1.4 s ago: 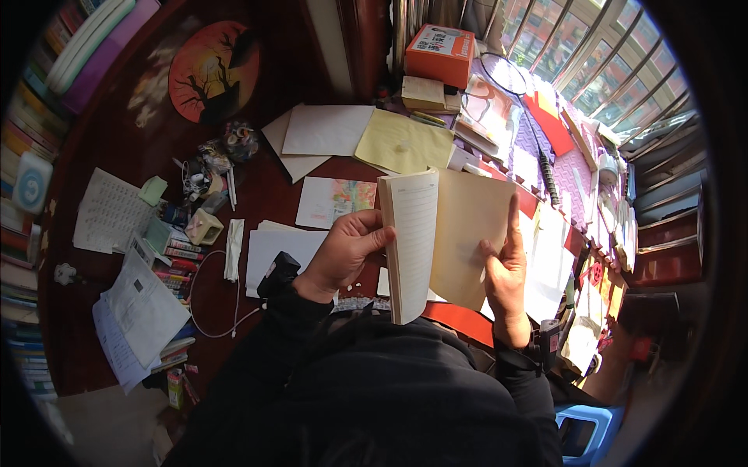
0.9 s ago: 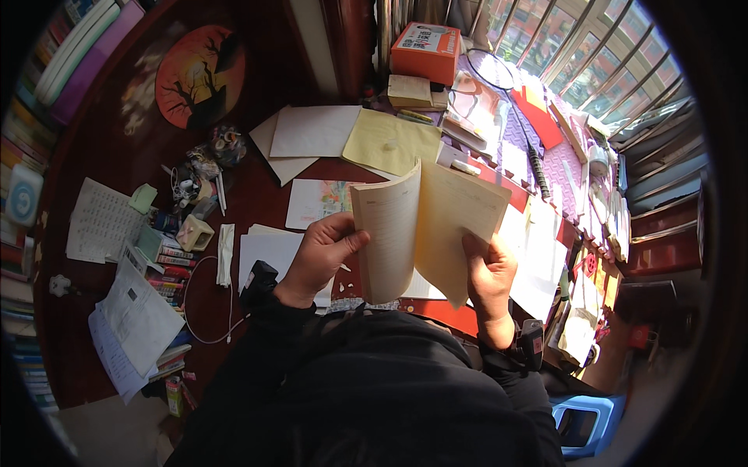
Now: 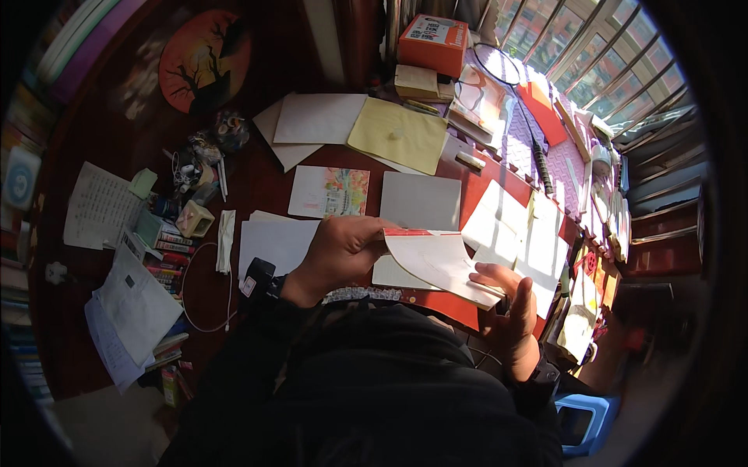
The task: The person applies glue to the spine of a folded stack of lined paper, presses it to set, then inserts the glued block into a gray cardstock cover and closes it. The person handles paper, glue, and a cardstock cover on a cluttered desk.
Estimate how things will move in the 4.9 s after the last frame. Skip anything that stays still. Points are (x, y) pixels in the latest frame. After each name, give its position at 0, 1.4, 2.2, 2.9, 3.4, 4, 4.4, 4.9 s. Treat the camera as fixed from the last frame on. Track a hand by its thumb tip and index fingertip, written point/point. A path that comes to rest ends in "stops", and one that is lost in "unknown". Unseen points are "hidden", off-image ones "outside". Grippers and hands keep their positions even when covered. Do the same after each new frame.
block of lined notebook pages: (423, 255) (383, 304) (372, 291) (389, 281) (407, 221) (417, 228) (412, 242) (392, 236)
single yellowish lined sheet: (470, 284) (432, 326) (440, 338) (467, 294) (482, 182) (509, 222) (503, 240) (488, 258)
left hand: (393, 244)/(404, 231) (394, 346)/(391, 342) (383, 339)/(385, 333) (366, 266)/(378, 256) (360, 212)/(383, 189) (372, 211)/(401, 216) (375, 202)/(390, 214) (347, 187)/(367, 202)
right hand: (476, 295)/(497, 266) (431, 351)/(423, 340) (478, 360)/(482, 355) (483, 318)/(489, 281) (532, 242)/(523, 226) (528, 274)/(524, 246) (511, 296)/(511, 279) (498, 311)/(494, 297)

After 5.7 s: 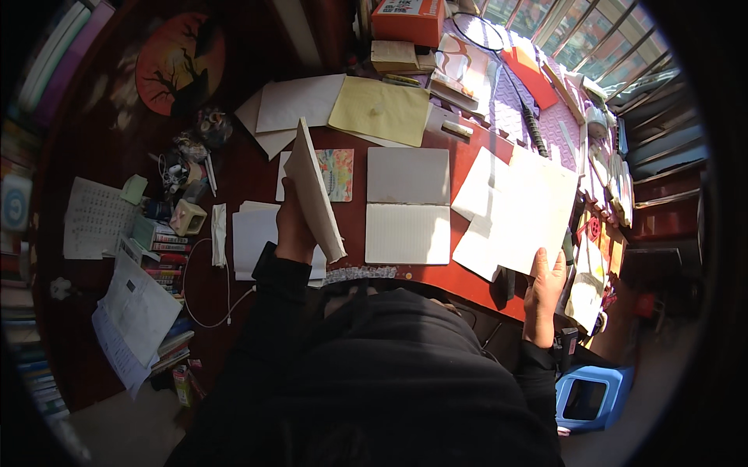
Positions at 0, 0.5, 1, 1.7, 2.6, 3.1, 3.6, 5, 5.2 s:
block of lined notebook pages: (313, 193) (314, 216) (352, 212) (387, 193) (420, 262) (410, 241) stops
single yellowish lined sheet: (533, 212) (511, 180) (504, 176) stops
left hand: (284, 182)/(311, 180) (277, 195)/(299, 196) (302, 180)/(325, 188) (351, 199)/(356, 177) (378, 241)/(367, 226) (374, 220)/(366, 232) stops
right hand: (543, 247)/(545, 239) (521, 197)/(522, 193) (520, 191)/(535, 183) (432, 210)/(429, 205) (450, 256)/(449, 244) (443, 225)/(447, 234) (449, 225)/(455, 231) (451, 237)/(459, 226) (451, 235)/(459, 224)

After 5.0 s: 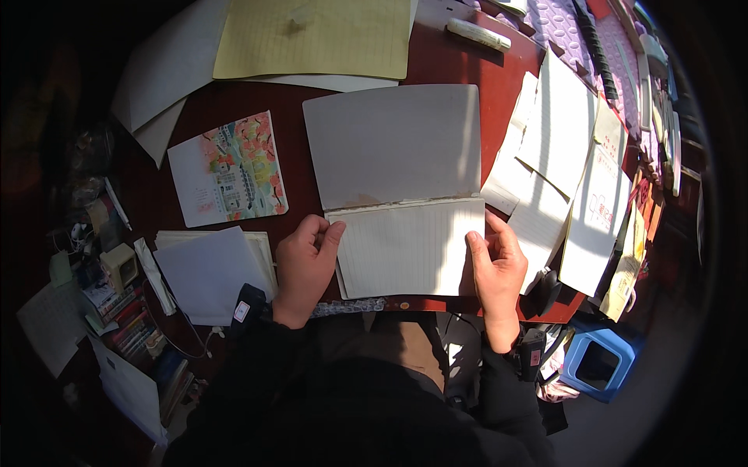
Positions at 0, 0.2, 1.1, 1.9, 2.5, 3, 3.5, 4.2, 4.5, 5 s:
left hand: (341, 224)/(331, 237) (345, 226)/(332, 239) (335, 222)/(321, 239) (342, 221)/(327, 237) (340, 222)/(324, 239) (342, 220)/(328, 237) (319, 203)/(317, 221) (366, 275)/(374, 199) (366, 275)/(373, 199) (367, 281)/(378, 208)
right hand: (470, 235)/(483, 213) (470, 230)/(483, 207) (462, 231)/(480, 215) (470, 226)/(485, 215) (463, 232)/(482, 196) (467, 234)/(471, 193) (464, 217)/(465, 186) (492, 214)/(495, 190) (430, 236)/(463, 191) (404, 258)/(453, 186)

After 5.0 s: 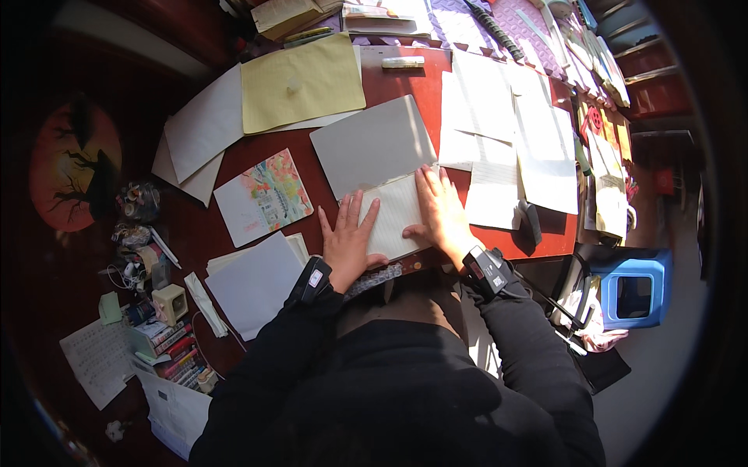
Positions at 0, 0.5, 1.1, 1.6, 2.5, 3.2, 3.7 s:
block of lined notebook pages: (393, 217) (393, 217) (393, 217) (393, 217) (411, 224) (389, 260) (399, 242)
gray cardstock notebook cover: (381, 175) (381, 175) (381, 175) (382, 177) (409, 215) (390, 250) (398, 239)
left hand: (385, 263)/(376, 199) (387, 264)/(377, 201) (390, 258)/(379, 202) (350, 202)/(331, 182) (374, 214)/(369, 183) (369, 242)/(376, 235) (370, 234)/(377, 228)
right hand: (407, 235)/(422, 169) (406, 237)/(422, 171) (411, 232)/(424, 164) (410, 231)/(424, 164) (428, 235)/(424, 234) (419, 252)/(416, 240) (422, 242)/(418, 228)

